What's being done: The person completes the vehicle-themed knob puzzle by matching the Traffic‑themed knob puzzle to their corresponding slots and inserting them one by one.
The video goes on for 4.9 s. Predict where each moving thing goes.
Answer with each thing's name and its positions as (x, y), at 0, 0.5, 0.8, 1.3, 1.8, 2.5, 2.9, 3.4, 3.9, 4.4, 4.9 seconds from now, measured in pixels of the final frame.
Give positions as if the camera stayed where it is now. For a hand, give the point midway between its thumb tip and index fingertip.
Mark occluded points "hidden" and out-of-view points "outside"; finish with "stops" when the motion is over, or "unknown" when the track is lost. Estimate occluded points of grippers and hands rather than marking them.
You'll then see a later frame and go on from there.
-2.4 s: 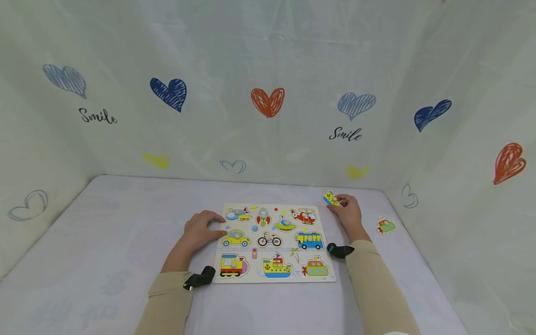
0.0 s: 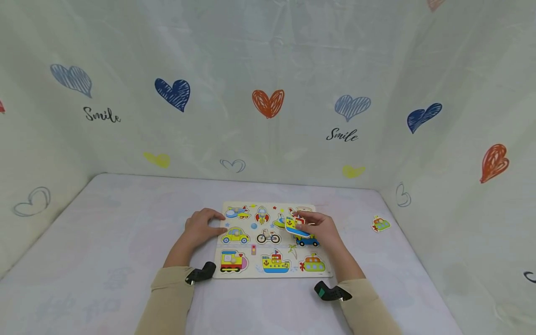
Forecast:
yellow and blue ship puzzle piece: (296, 228) (283, 242) (277, 248) (275, 260) stops
right hand: (293, 220) (278, 235) (273, 246) (270, 258) (269, 264) (270, 263) (270, 264) (269, 265) (269, 263) (290, 241) (333, 219)

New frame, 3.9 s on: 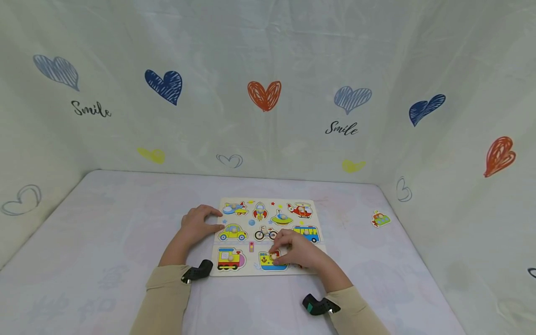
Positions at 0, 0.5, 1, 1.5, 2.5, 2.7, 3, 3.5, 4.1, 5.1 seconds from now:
green submarine puzzle piece: (381, 219) (381, 219) (381, 219) (381, 219) (381, 219) (381, 220) (380, 219) (380, 220) (376, 218) (358, 215)
right hand: (267, 261) (288, 238) (332, 216) (365, 213) (381, 217) (380, 217) (379, 218) (380, 220) (380, 219) (361, 213)

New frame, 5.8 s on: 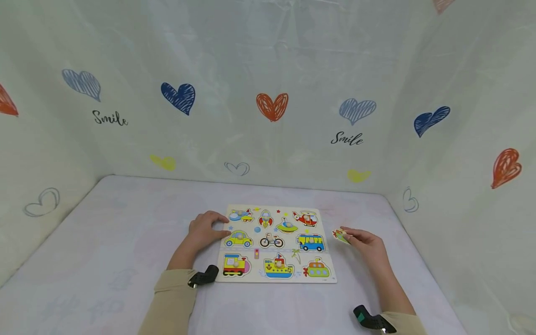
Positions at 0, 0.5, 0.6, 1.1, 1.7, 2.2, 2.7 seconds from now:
green submarine puzzle piece: (343, 236) (326, 255) (325, 258) (320, 268) stops
right hand: (342, 233) (325, 251) (324, 255) (319, 265) (316, 268) (316, 268) unknown

